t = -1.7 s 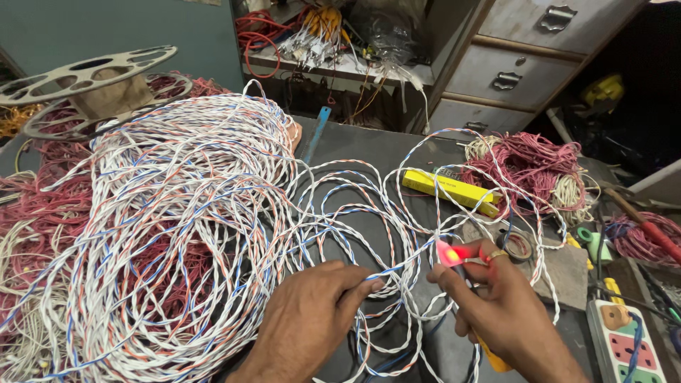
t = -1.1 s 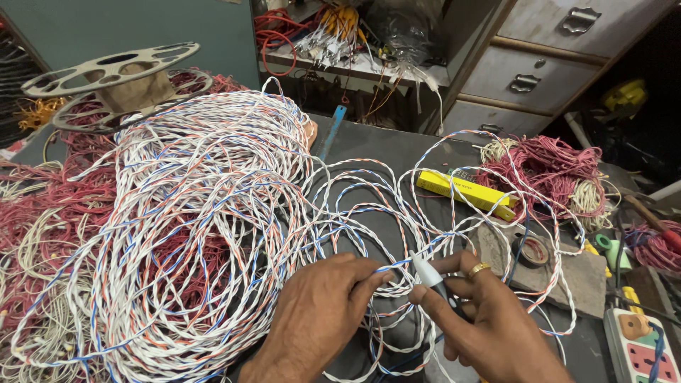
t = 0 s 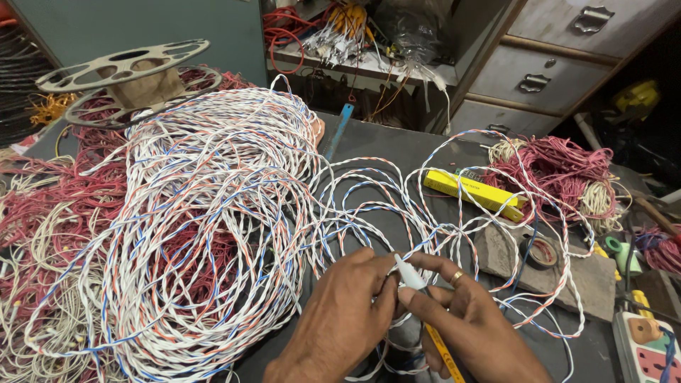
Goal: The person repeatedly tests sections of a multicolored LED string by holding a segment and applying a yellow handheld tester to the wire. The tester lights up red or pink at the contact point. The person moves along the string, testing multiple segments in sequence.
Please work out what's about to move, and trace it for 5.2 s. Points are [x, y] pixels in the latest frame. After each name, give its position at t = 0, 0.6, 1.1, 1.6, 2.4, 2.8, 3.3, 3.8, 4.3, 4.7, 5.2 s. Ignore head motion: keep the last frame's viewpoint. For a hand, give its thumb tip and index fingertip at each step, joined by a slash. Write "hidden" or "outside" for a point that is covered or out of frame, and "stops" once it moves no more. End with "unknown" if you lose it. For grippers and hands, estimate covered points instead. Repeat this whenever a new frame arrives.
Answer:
yellow voltage tester pen: [431, 324] [493, 312] [469, 321] [427, 324] [498, 312] [450, 325] [475, 317] [481, 315] [445, 317] [479, 305] [429, 319]
multicolored twisted LED string: [392, 271] [382, 264] [379, 261] [387, 268] [375, 262] [387, 268] [379, 267] [366, 252] [383, 255] [381, 263] [388, 261]
left hand: [392, 283]/[393, 280] [375, 279]/[364, 273] [374, 274]/[364, 269] [385, 280]/[378, 276] [369, 277]/[362, 270] [384, 283]/[373, 277] [378, 285]/[359, 277] [359, 266]/[354, 253] [378, 271]/[371, 266] [375, 272]/[372, 263] [378, 272]/[378, 258]
right hand: [408, 298]/[408, 269] [468, 268]/[476, 250] [437, 281]/[444, 281] [402, 306]/[408, 280] [474, 264]/[472, 253] [420, 281]/[418, 267] [456, 276]/[440, 251] [460, 269]/[441, 277] [421, 272]/[404, 291] [463, 262]/[452, 260] [416, 284]/[396, 264]

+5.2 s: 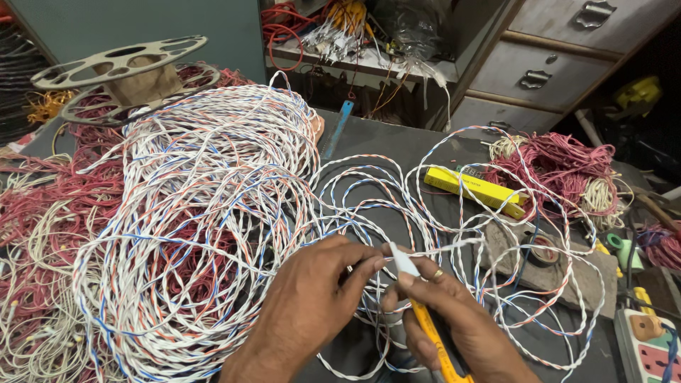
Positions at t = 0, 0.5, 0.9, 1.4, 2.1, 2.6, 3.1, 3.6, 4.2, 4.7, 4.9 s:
yellow voltage tester pen: [427, 316] [472, 303] [445, 310] [441, 317] [425, 325] [474, 305] [428, 318] [469, 309] [443, 313] [447, 313] [475, 306]
multicolored twisted LED string: [385, 259] [371, 252] [386, 267] [383, 264] [383, 259] [366, 253] [380, 255] [380, 256] [400, 254] [398, 263] [383, 260]
left hand: [376, 269]/[375, 256] [363, 266]/[362, 254] [375, 279]/[377, 270] [375, 273]/[370, 266] [375, 268]/[368, 258] [357, 262]/[353, 252] [368, 263]/[362, 255] [373, 265]/[374, 257] [386, 277]/[393, 263] [391, 278]/[393, 266] [377, 276]/[376, 265]
right hand: [414, 282]/[394, 261] [454, 259]/[431, 261] [427, 268]/[410, 249] [425, 275]/[408, 258] [405, 288]/[390, 258] [463, 262]/[440, 239] [415, 283]/[395, 258] [457, 264]/[439, 267] [435, 274]/[407, 248] [437, 277]/[421, 255] [463, 262]/[441, 248]

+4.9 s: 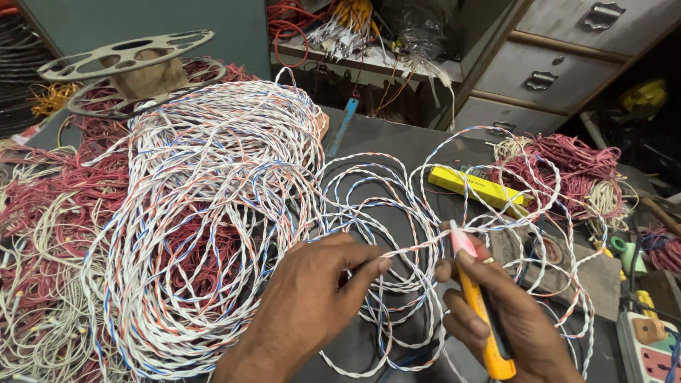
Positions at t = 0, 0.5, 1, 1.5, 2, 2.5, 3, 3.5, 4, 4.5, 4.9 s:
yellow voltage tester pen: [480, 301] [429, 313] [440, 300] [437, 310] [429, 316] [459, 307] [475, 305] [453, 309] [419, 317] [472, 304] [438, 307]
multicolored twisted LED string: [388, 254] [395, 259] [400, 275] [395, 265] [392, 265] [379, 257] [374, 250] [376, 251] [383, 255] [379, 259] [383, 254]
left hand: [383, 270]/[382, 258] [386, 274]/[390, 263] [391, 288]/[386, 288] [384, 279]/[386, 273] [391, 276]/[387, 266] [370, 267]/[363, 260] [364, 260]/[359, 252] [368, 262]/[361, 253] [376, 263]/[368, 259] stops
right hand: [469, 258]/[446, 243] [405, 286]/[399, 255] [410, 275]/[424, 256] [430, 277]/[426, 258] [418, 284]/[407, 258] [447, 271]/[440, 245] [465, 266]/[457, 240] [441, 270]/[435, 258] [405, 288]/[406, 255] [460, 265]/[454, 245] [421, 276]/[417, 248]

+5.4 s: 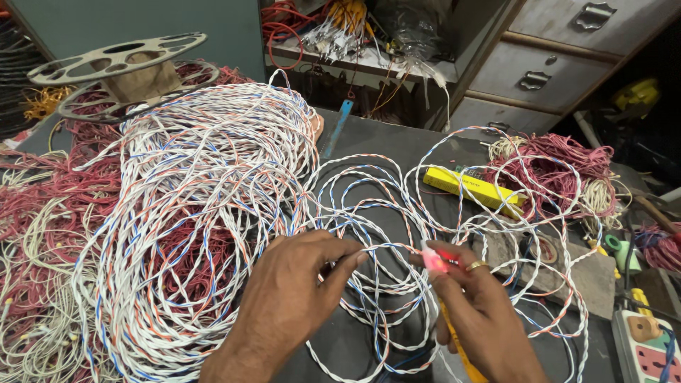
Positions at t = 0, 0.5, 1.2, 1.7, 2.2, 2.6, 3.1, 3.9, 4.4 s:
yellow voltage tester pen: [448, 311] [431, 314] [437, 312] [455, 308] [470, 286] [460, 288] [454, 291] [466, 273] [454, 278]
multicolored twisted LED string: [368, 249] [381, 255] [345, 234] [334, 233] [328, 237] [323, 232] [322, 235] stops
left hand: [362, 261]/[360, 252] [376, 266]/[370, 260] [337, 245]/[337, 235] [323, 248]/[325, 231] [320, 250]/[323, 236] [312, 244]/[314, 230] [310, 247]/[314, 232] [309, 246]/[313, 233] [306, 248]/[309, 229]
right hand: [432, 272]/[429, 250] [414, 283]/[408, 253] [424, 265]/[416, 253] [441, 263]/[446, 243] [458, 247]/[462, 236] [444, 246]/[448, 238] [438, 247]/[440, 244] [450, 242]/[457, 232] [440, 252]/[443, 239]

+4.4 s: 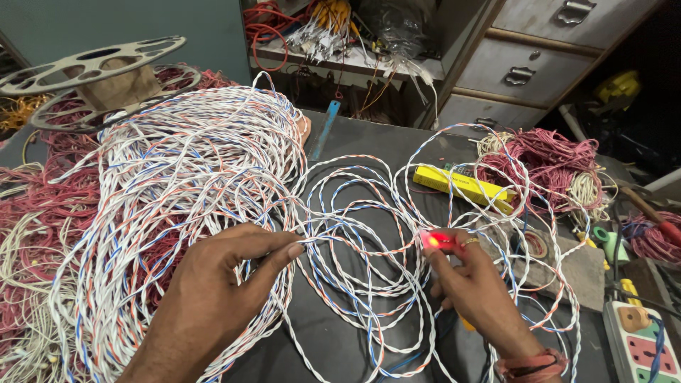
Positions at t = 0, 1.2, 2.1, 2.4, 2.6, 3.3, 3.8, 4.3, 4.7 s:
yellow voltage tester pen: [446, 279] [443, 280] [433, 297] [422, 299] [418, 299] [408, 314] [397, 314] [401, 315] [507, 285]
multicolored twisted LED string: [305, 242] [308, 242] [307, 241] [308, 241] [308, 241] [319, 246] [350, 259] [365, 259] [345, 261]
left hand: [291, 257]/[294, 237] [295, 257]/[297, 240] [296, 255]/[298, 238] [300, 252]/[304, 238] [300, 255]/[300, 238] [308, 260]/[312, 244] [338, 271]/[339, 254] [357, 267]/[351, 262] [345, 275]/[316, 272]
right hand: [430, 253]/[433, 239] [424, 252]/[432, 241] [411, 272]/[415, 259] [401, 277]/[410, 265] [396, 280]/[401, 264] [380, 287]/[386, 265] [380, 291]/[387, 267] [385, 288]/[387, 267] [493, 258]/[491, 238]

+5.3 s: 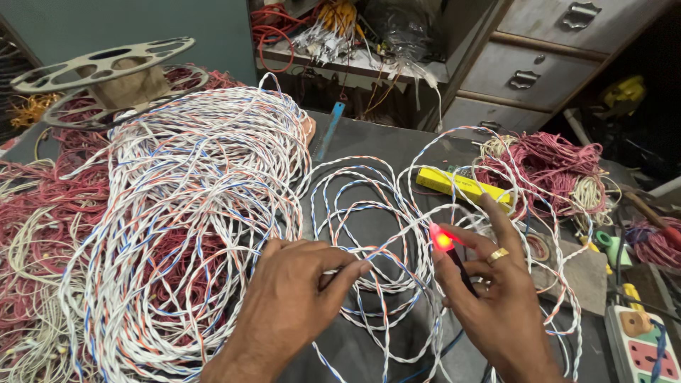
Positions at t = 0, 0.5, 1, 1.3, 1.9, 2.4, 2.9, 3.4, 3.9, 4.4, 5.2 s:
yellow voltage tester pen: [461, 277] [472, 274] [434, 290] [415, 311] [515, 275] [438, 302] [438, 309] [516, 276] [485, 283] [424, 301] [510, 281]
multicolored twisted LED string: [370, 257] [370, 257] [374, 257] [373, 258] [357, 246] [390, 251] [391, 260] [349, 237] [344, 240] [364, 249] [371, 232]
left hand: [364, 272]/[353, 266] [364, 271]/[352, 266] [367, 272]/[353, 267] [371, 273]/[366, 263] [347, 260]/[337, 258] [382, 262]/[372, 255] [391, 274]/[386, 263] [339, 247]/[339, 240] [336, 255]/[335, 247] [356, 260]/[355, 246] [361, 246]/[359, 235]
right hand: [441, 260]/[455, 224] [455, 257]/[460, 237] [409, 282]/[408, 250] [400, 285]/[393, 254] [511, 238]/[505, 219] [421, 272]/[419, 245] [426, 279]/[411, 249] [508, 246]/[503, 219] [472, 257]/[472, 228] [399, 280]/[400, 248] [503, 243]/[499, 203]

